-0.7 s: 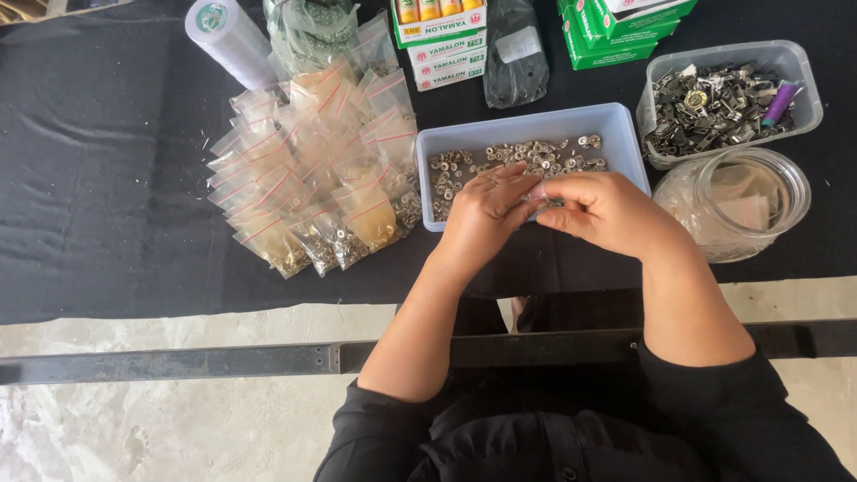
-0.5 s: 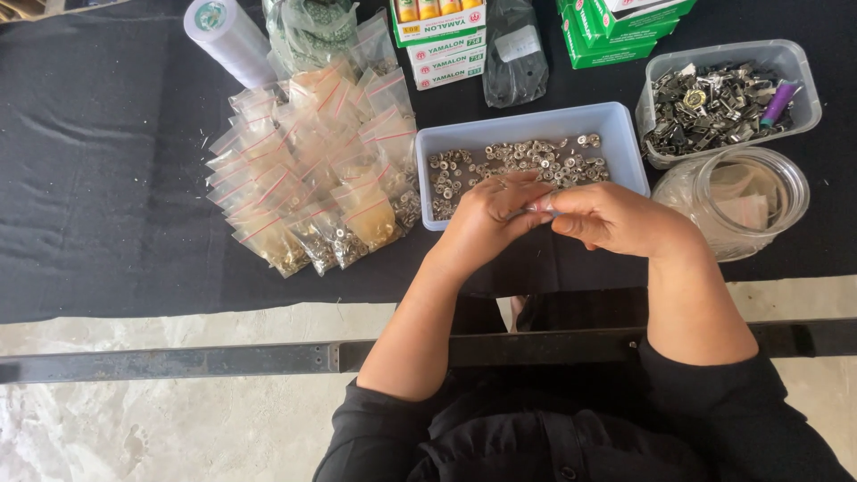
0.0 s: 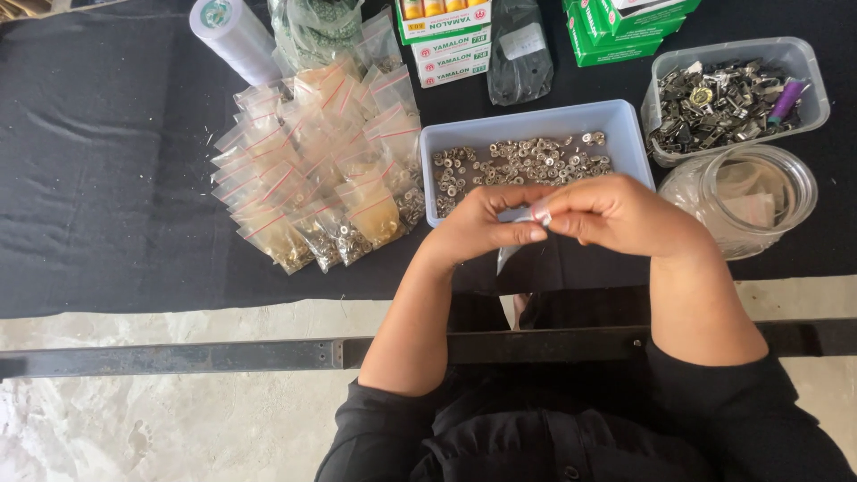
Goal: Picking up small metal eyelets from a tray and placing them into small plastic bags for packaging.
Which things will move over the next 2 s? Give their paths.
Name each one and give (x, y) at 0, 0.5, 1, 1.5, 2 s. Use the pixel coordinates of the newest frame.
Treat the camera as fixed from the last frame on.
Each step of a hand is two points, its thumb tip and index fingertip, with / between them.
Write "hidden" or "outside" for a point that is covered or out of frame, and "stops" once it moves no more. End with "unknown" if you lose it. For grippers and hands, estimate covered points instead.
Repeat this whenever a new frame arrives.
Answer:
small clear zip bag: (521, 230) (414, 156) (413, 153) (458, 162) (490, 167)
left hand: (549, 241)/(558, 194) (390, 158)/(394, 106) (391, 156)/(394, 102) (460, 165)/(443, 116) (506, 179)/(474, 115)
right hand: (551, 219)/(540, 222) (489, 165)/(468, 159) (436, 210)/(428, 158) (532, 196)/(539, 193) (540, 203)/(543, 173)

